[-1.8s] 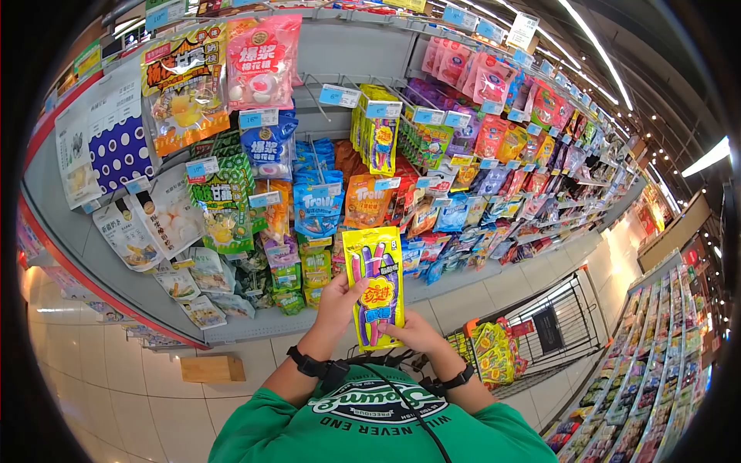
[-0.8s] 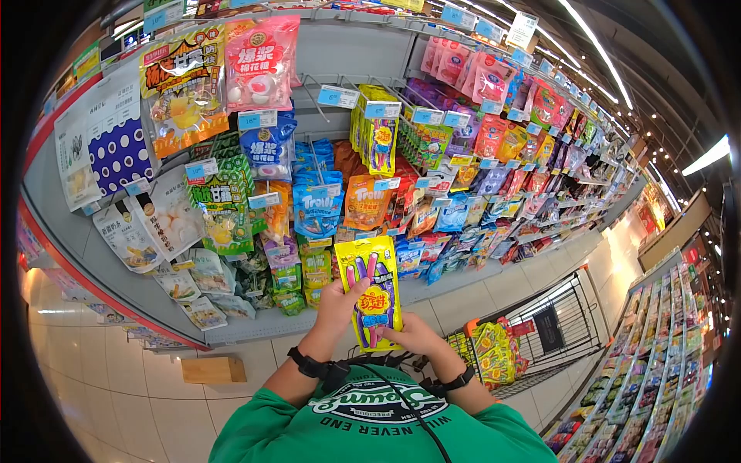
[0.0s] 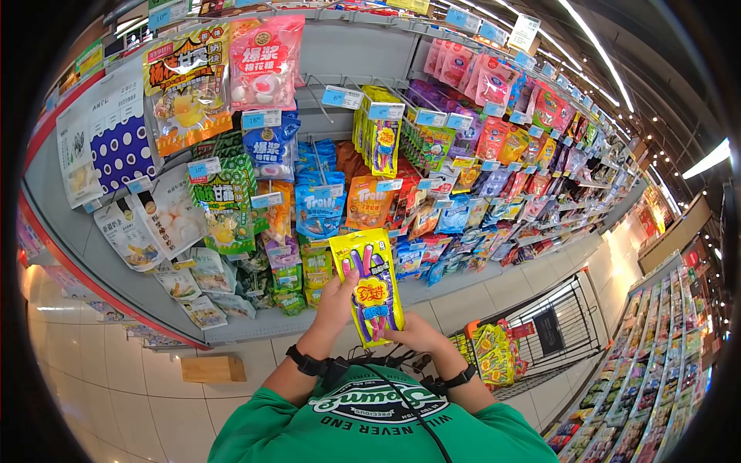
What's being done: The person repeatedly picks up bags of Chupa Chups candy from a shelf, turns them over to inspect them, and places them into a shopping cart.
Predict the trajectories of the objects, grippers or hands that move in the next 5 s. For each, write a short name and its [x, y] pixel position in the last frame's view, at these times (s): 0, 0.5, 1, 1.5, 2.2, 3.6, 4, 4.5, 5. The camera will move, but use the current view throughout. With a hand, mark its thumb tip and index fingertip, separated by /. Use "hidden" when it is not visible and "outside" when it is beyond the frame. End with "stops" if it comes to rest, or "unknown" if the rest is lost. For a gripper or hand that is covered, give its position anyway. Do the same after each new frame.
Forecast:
yellow Chupa Chups bag with purple sticks: [368, 287] [387, 271] [386, 263] [387, 226] [406, 187] [407, 179] [413, 173] [406, 158] [389, 152]
left hand: [356, 273]/[366, 272] [380, 303]/[379, 295] [378, 295]/[375, 290] [383, 267]/[378, 262] [404, 226]/[397, 222] [403, 187]/[394, 183] [425, 143]/[421, 127] [413, 149]/[408, 134] [397, 183]/[391, 174]
right hand: [381, 334]/[377, 330] [385, 318]/[380, 314] [382, 310]/[378, 307] [394, 266]/[392, 262] [412, 220]/[409, 219] [420, 205]/[417, 204] [422, 203]/[418, 202] [419, 181]/[415, 183] [411, 154]/[403, 155]

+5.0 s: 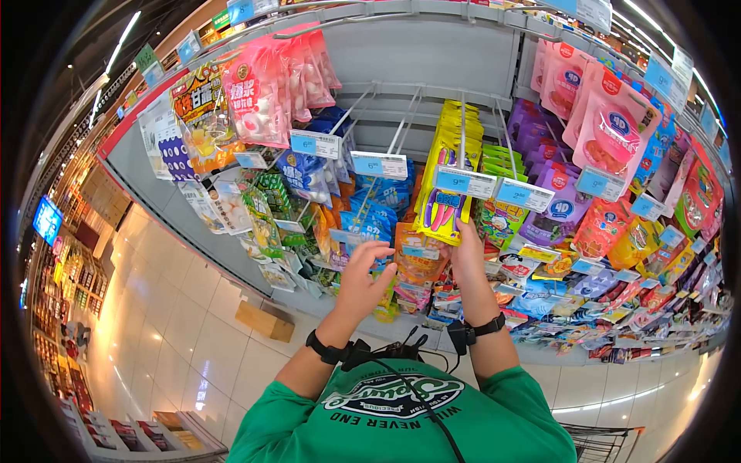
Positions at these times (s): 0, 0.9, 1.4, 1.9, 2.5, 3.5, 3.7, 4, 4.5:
left hand: [392, 267]/[390, 251] [402, 289]/[402, 279] [383, 303]/[384, 293] [299, 357]/[300, 356] [263, 356]/[262, 356] [344, 399]/[340, 396] [342, 411]/[339, 408] [343, 417]/[339, 414] [334, 411]/[331, 409]
right hand: [461, 219]/[452, 216] [419, 241]/[425, 226] [414, 242]/[422, 232] [415, 256]/[421, 244] [452, 457]/[449, 455] [466, 462]/outside [470, 459]/[474, 453] [463, 456]/[466, 453] [476, 462]/outside

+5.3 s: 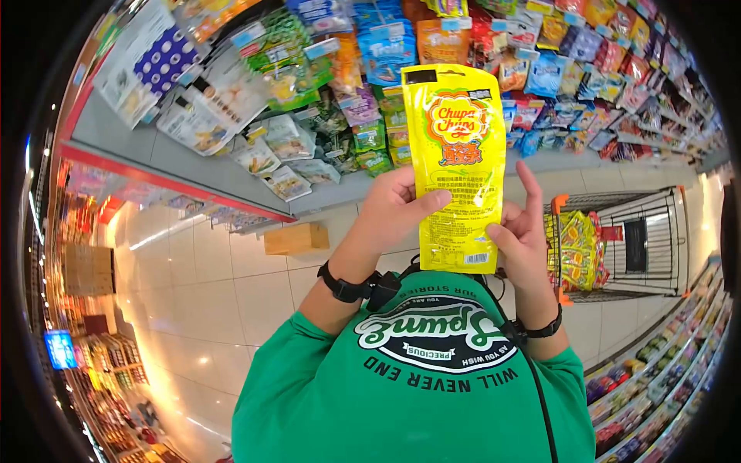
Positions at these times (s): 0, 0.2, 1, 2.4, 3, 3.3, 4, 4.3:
yellow Chupa Chups bag with rainbow strips: [457, 168] [423, 170] [447, 202] [449, 192] [443, 184] [434, 183] [475, 192] [483, 211]
left hand: [443, 195]/[450, 177] [417, 217]/[417, 191] [438, 267]/[446, 242] [419, 249]/[429, 233] [428, 257]/[437, 235] [420, 254]/[430, 236] [436, 268]/[441, 236] [439, 273]/[443, 242]
right hand: [484, 228]/[491, 179] [438, 250]/[432, 219] [462, 262]/[456, 239] [449, 259]/[449, 223] [449, 256]/[446, 232] [434, 266]/[438, 231] [448, 267]/[448, 237] [454, 267]/[452, 240]

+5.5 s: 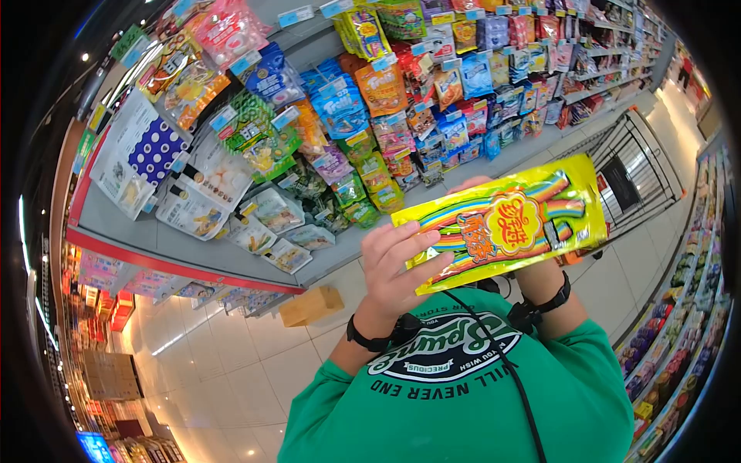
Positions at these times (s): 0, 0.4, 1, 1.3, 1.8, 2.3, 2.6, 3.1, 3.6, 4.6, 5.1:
yellow Chupa Chups bag with rainbow strips: [504, 227] [502, 205] [443, 167] [458, 177] [511, 169] [546, 135] [545, 123] [549, 115] [561, 185] [537, 235] [537, 235]
yellow Chupa Chups bag with rainbow strips: hidden hidden hidden hidden hidden hidden hidden hidden [594, 197] [570, 224] [563, 206]
left hand: [442, 268]/[442, 256] [462, 266]/[467, 250] [437, 248]/[444, 234] [437, 247]/[448, 237] [494, 223]/[503, 221] [553, 164]/[554, 165] [568, 147]/[561, 149] [575, 131]/[568, 135] [490, 205]/[488, 213] [471, 270]/[466, 276] [463, 254]/[458, 261]
right hand: [495, 188]/[460, 184] [472, 195]/[443, 193] [490, 184]/[486, 178] [498, 203]/[482, 188] [535, 198]/[517, 187] [591, 160]/[565, 141] [604, 161]/[575, 128] [601, 143]/[579, 117] [572, 196]/[569, 192] [565, 223]/[562, 236] [571, 216]/[566, 219]

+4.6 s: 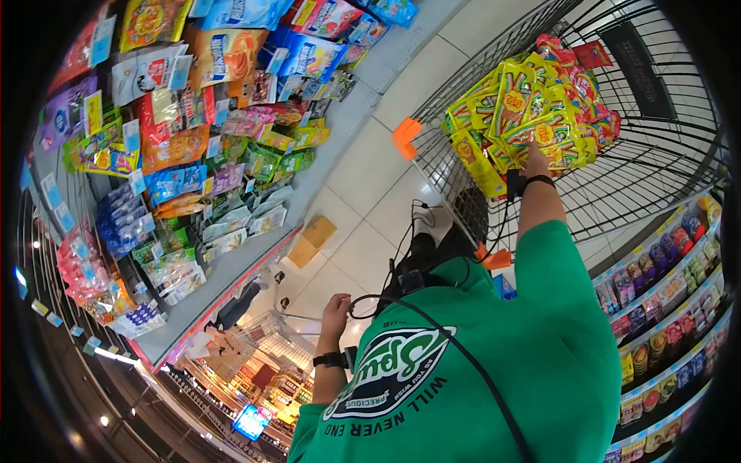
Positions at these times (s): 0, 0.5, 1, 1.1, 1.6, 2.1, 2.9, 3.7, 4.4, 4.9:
yellow Chupa Chups bag with rainbow strips: [542, 132] [524, 107] [377, 141] [258, 237] [173, 286] [171, 316] [176, 324] [497, 168] [476, 160] [476, 160]
left hand: [348, 299]/[350, 298] [335, 287]/[337, 286] [257, 269]/[263, 256] [236, 294]/[241, 278] [199, 338]/[194, 322] [208, 348]/[204, 331] [212, 361]/[211, 354] [252, 253]/[258, 249] [311, 297]/[315, 295] [305, 311]/[308, 309]
right hand: [529, 137]/[530, 150] [537, 129]/[530, 130] [388, 218]/[378, 198] [284, 308]/[267, 280] [216, 331]/[198, 313] [188, 356]/[182, 340] [215, 380]/[189, 366] [471, 216]/[488, 197] [509, 183]/[517, 184] [542, 153]/[537, 155]

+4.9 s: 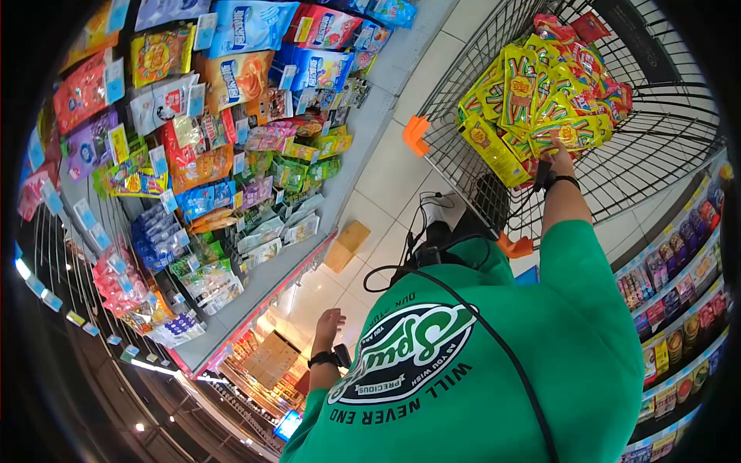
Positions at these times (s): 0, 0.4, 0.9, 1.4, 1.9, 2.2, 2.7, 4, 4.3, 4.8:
yellow Chupa Chups bag with rainbow strips: [565, 135] [554, 106] [433, 111] [253, 302] [251, 316] [252, 316] [255, 303] [492, 151] stops
left hand: [337, 311]/[341, 309] [330, 283]/[332, 277] [285, 295]/[273, 279] [262, 349]/[262, 336] [282, 378]/[267, 362] [283, 379]/[277, 371] [283, 378]/[283, 370] [362, 307]/[363, 300] [360, 296]/[361, 289] [357, 301]/[358, 295]
right hand: [558, 136]/[553, 139] [562, 120]/[559, 116] [388, 174]/[396, 157] [253, 350]/[253, 342] [252, 379]/[245, 367] [251, 395]/[241, 382] [257, 400]/[244, 387] [530, 173]/[531, 166] [522, 131]/[527, 130] [526, 131]/[525, 136]

